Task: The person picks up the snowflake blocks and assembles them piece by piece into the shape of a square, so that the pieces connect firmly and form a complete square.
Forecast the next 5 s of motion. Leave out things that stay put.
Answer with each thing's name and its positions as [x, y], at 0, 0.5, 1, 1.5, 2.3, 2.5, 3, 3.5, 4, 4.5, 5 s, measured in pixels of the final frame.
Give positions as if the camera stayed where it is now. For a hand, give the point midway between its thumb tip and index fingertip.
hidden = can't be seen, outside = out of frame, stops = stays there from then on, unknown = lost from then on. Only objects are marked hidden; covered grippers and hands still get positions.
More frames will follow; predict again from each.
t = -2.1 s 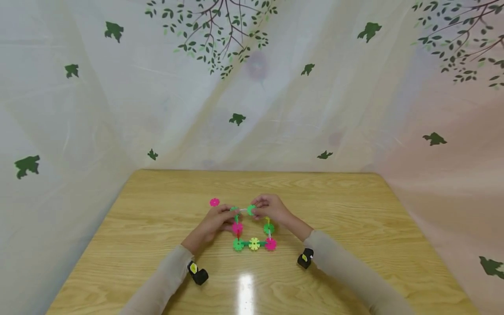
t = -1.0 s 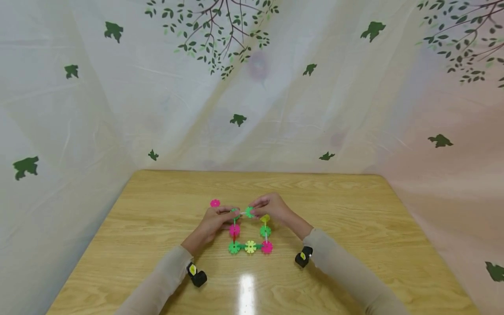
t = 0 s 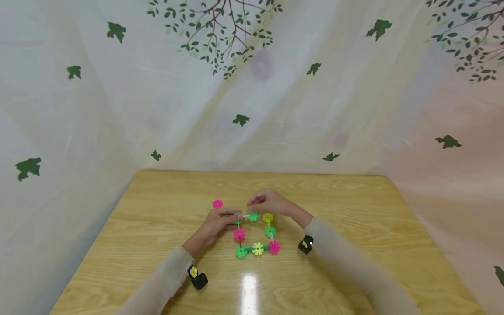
pink snowflake block: [217, 204] [217, 204] [218, 205] [236, 201] [258, 198] [262, 199] [265, 205] [265, 207] [267, 207] [266, 207] [262, 206]
left hand: [242, 215] [242, 217] [243, 218] [245, 217] [249, 216] [250, 214] [250, 210] [252, 209] [253, 209] [254, 209] [250, 207]
right hand: [249, 208] [226, 200] [219, 204] [236, 202] [257, 197] [262, 198] [266, 206] [266, 208] [268, 209] [267, 209] [272, 204]

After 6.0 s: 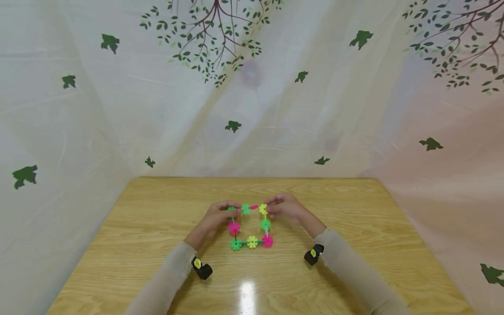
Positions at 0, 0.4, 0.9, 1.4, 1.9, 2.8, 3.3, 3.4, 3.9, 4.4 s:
square frame of colorful snowflake blocks: [250, 226] [250, 224] [250, 223] [251, 222] [252, 217] [252, 211] [252, 209] [253, 209] [253, 209] [250, 213]
pink snowflake block: [254, 207] [254, 206] [255, 205] [257, 205] [258, 201] [259, 196] [258, 194] [259, 193] [259, 195] [256, 198]
left hand: [242, 210] [241, 209] [242, 208] [244, 206] [245, 200] [245, 195] [244, 193] [245, 192] [246, 193] [250, 196]
right hand: [266, 206] [266, 202] [266, 201] [267, 202] [268, 198] [269, 192] [269, 191] [269, 190] [270, 192] [267, 194]

